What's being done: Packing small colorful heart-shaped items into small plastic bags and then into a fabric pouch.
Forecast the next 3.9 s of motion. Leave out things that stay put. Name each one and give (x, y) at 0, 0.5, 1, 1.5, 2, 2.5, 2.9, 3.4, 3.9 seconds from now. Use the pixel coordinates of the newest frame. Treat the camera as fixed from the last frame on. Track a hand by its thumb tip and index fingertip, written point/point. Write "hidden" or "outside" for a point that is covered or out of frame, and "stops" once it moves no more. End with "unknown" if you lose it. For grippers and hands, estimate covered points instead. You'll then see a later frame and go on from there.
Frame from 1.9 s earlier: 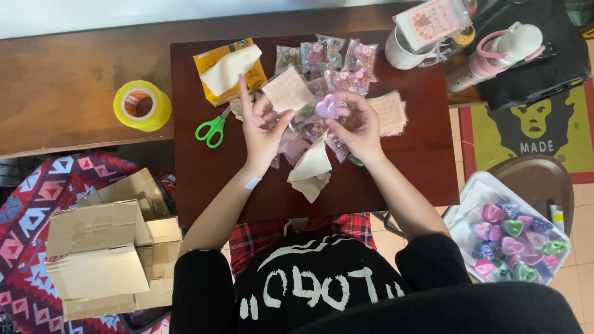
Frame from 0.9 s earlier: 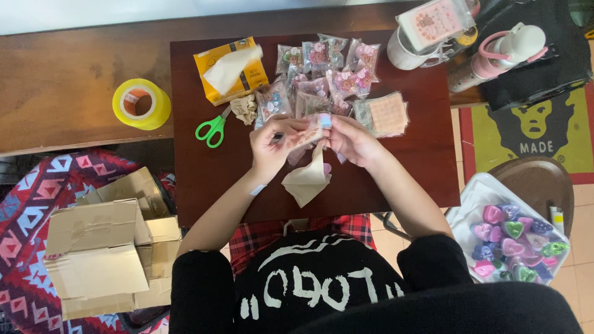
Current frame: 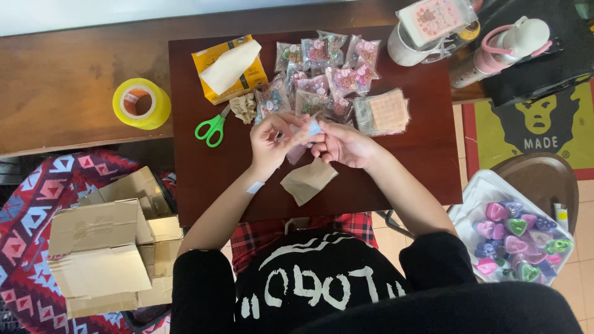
small peach-patterned plastic bag: (297, 137) (289, 110) (292, 122) (296, 128) (299, 134) (288, 129) (295, 121) (306, 122) (306, 130)
pink and blue heart-shaped item: (313, 129) (315, 119) (316, 116) (315, 123) hidden hidden hidden hidden hidden
left hand: (303, 134)/(287, 134) (292, 122)/(289, 111) (300, 125)/(297, 115) (308, 130)/(298, 112) (311, 134)/(308, 119) (305, 133)/(304, 113) (309, 132)/(306, 108) (299, 125)/(295, 109) (294, 117)/(298, 112)
right hand: (323, 122)/(306, 133) (327, 115)/(310, 119) (327, 116)/(313, 111) (324, 123)/(314, 121) (324, 124)/(317, 123) (317, 142)/(306, 125) (317, 128)/(325, 114) (319, 126)/(325, 121) (323, 124)/(334, 104)

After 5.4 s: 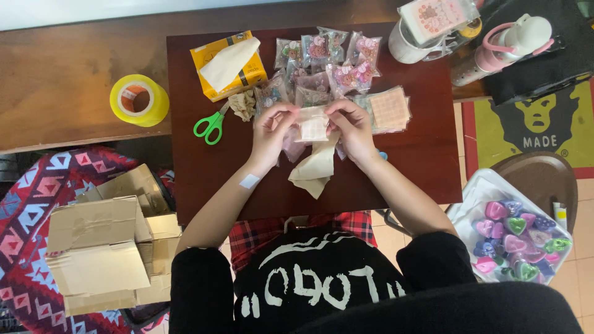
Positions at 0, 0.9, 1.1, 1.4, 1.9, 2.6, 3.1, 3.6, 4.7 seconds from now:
small peach-patterned plastic bag: (312, 123) (310, 116) (282, 96) (280, 95) (284, 95) (281, 90) stops
small peach-patterned plastic bag: hidden hidden hidden hidden hidden hidden hidden (386, 103) (350, 124)
left hand: (293, 115)/(295, 111) (293, 115)/(291, 101) (272, 98)/(268, 93) (275, 97)/(272, 95) (294, 110)/(289, 98) (317, 145)/(324, 136) (328, 145)/(324, 130) (366, 94)/(367, 73) (338, 119)/(339, 117)
right hand: (331, 114)/(328, 112) (329, 114)/(328, 103) (344, 98)/(347, 88) (343, 101)/(342, 93) (351, 94)/(352, 87) (360, 95)/(358, 85) (381, 110)/(396, 81) (388, 82)/(392, 76) (379, 107)/(386, 96)

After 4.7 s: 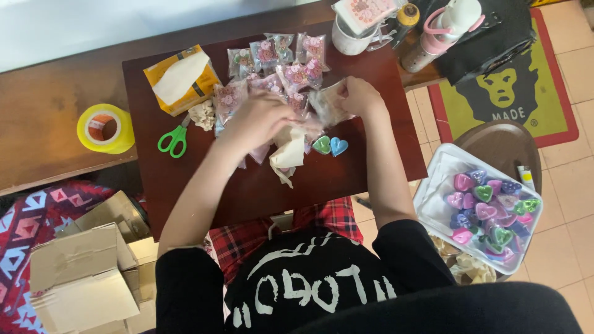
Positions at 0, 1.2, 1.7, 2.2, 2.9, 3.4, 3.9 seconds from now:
small peach-patterned plastic bag: (304, 124) (244, 108) (225, 102) (244, 112) (276, 137) (231, 116) (226, 121)
pink and blue heart-shaped item: (284, 170) (284, 170) (284, 170) (283, 147) (281, 106) (245, 136) (242, 134)
stack of empty plastic bags: (331, 104) (304, 108) stops
left hand: (292, 122)/(293, 119) (249, 119)/(241, 109) (226, 109)/(227, 109) (234, 115)/(243, 116) (272, 146)/(273, 139) (230, 126)/(242, 131) (233, 127)/(228, 119)
right hand: (339, 104)/(344, 92) (265, 119)/(265, 111) (285, 124)/(288, 111) (279, 168)/(290, 140) (288, 117)/(299, 89) (252, 150)/(262, 130) (253, 144)/(260, 120)

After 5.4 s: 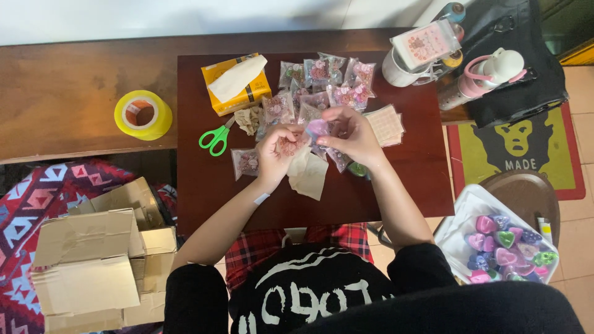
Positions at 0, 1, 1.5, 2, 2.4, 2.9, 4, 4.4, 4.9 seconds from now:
small peach-patterned plastic bag: (291, 142) (294, 131) (306, 162) (308, 161) (306, 160) (301, 139) (303, 140) (304, 143) (296, 132)
pink and blue heart-shaped item: (317, 129) (324, 177) (320, 177) (322, 169) (324, 163) (317, 146) (324, 145) (329, 147) (345, 135)
beige tissue sheet: (307, 173) (310, 166) (314, 186) (317, 178) (324, 160) (333, 146) (330, 134) (340, 133) (329, 126)
left hand: (305, 142)/(292, 140) (299, 131)/(298, 119) (302, 163)/(309, 159) (308, 168)/(317, 165) (306, 167)/(313, 166) (300, 144)/(308, 145) (305, 143)/(309, 144) (306, 146)/(312, 145) (301, 134)/(309, 128)
right hand: (319, 141)/(326, 115) (322, 192)/(322, 155) (309, 190)/(318, 137) (317, 178)/(321, 154) (317, 169)/(328, 148) (323, 158)/(344, 131) (321, 155)/(333, 124) (322, 158)/(326, 130) (336, 146)/(345, 129)

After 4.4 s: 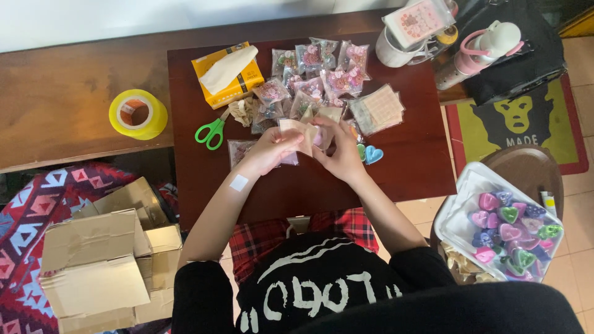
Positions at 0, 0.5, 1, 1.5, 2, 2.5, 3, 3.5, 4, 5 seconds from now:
small peach-patterned plastic bag: (296, 135) (287, 124) (268, 120) (286, 129) (282, 135) (274, 124) (281, 136) (280, 133) (284, 132) (282, 128)
pink and blue heart-shaped item: (319, 136) (335, 123) (294, 144) (306, 129) (308, 125) (313, 133) (316, 130) (305, 132) (308, 128) (304, 125)
beige tissue sheet: (325, 121) (313, 114) (283, 99) stops
left hand: (298, 138)/(304, 136) (292, 125)/(300, 119) (278, 123)/(278, 119) (291, 134)/(282, 127) (285, 137)/(282, 132) (283, 131)/(278, 124) (264, 125)/(278, 111) (292, 142)/(287, 128) (296, 137)/(292, 131) (292, 132)/(286, 131)
right hand: (315, 148)/(316, 120) (328, 135)/(336, 117) (299, 157)/(294, 134) (314, 129)/(300, 118) (317, 125)/(305, 120) (323, 132)/(309, 122) (321, 134)/(318, 117) (300, 143)/(309, 121) (306, 133)/(316, 115) (308, 130)/(315, 114)

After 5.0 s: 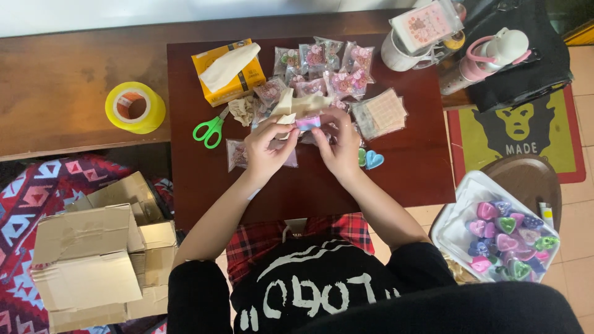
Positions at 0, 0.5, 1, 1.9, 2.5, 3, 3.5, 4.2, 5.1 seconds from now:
small peach-patterned plastic bag: (286, 124) (289, 128) (288, 126) (289, 133) (291, 139) (287, 134) (281, 127) (289, 139) (291, 148)
pink and blue heart-shaped item: (308, 122) (312, 123) (302, 124) (300, 129) (299, 125) (293, 130) (298, 126) (299, 134) (296, 134)
left hand: (296, 129)/(290, 127) (300, 134)/(294, 133) (293, 129)/(290, 125) (286, 126)/(287, 121) (282, 121)/(284, 119) (280, 120)/(282, 116) (283, 118)/(279, 115) (287, 121)/(284, 118) (286, 120)/(283, 119)
right hand: (313, 128)/(320, 112) (317, 123)/(325, 117) (312, 127)/(313, 118) (300, 138)/(306, 130) (300, 136)/(313, 122) (298, 139)/(303, 127) (302, 135)/(312, 124) (310, 134)/(311, 127) (299, 143)/(301, 137)

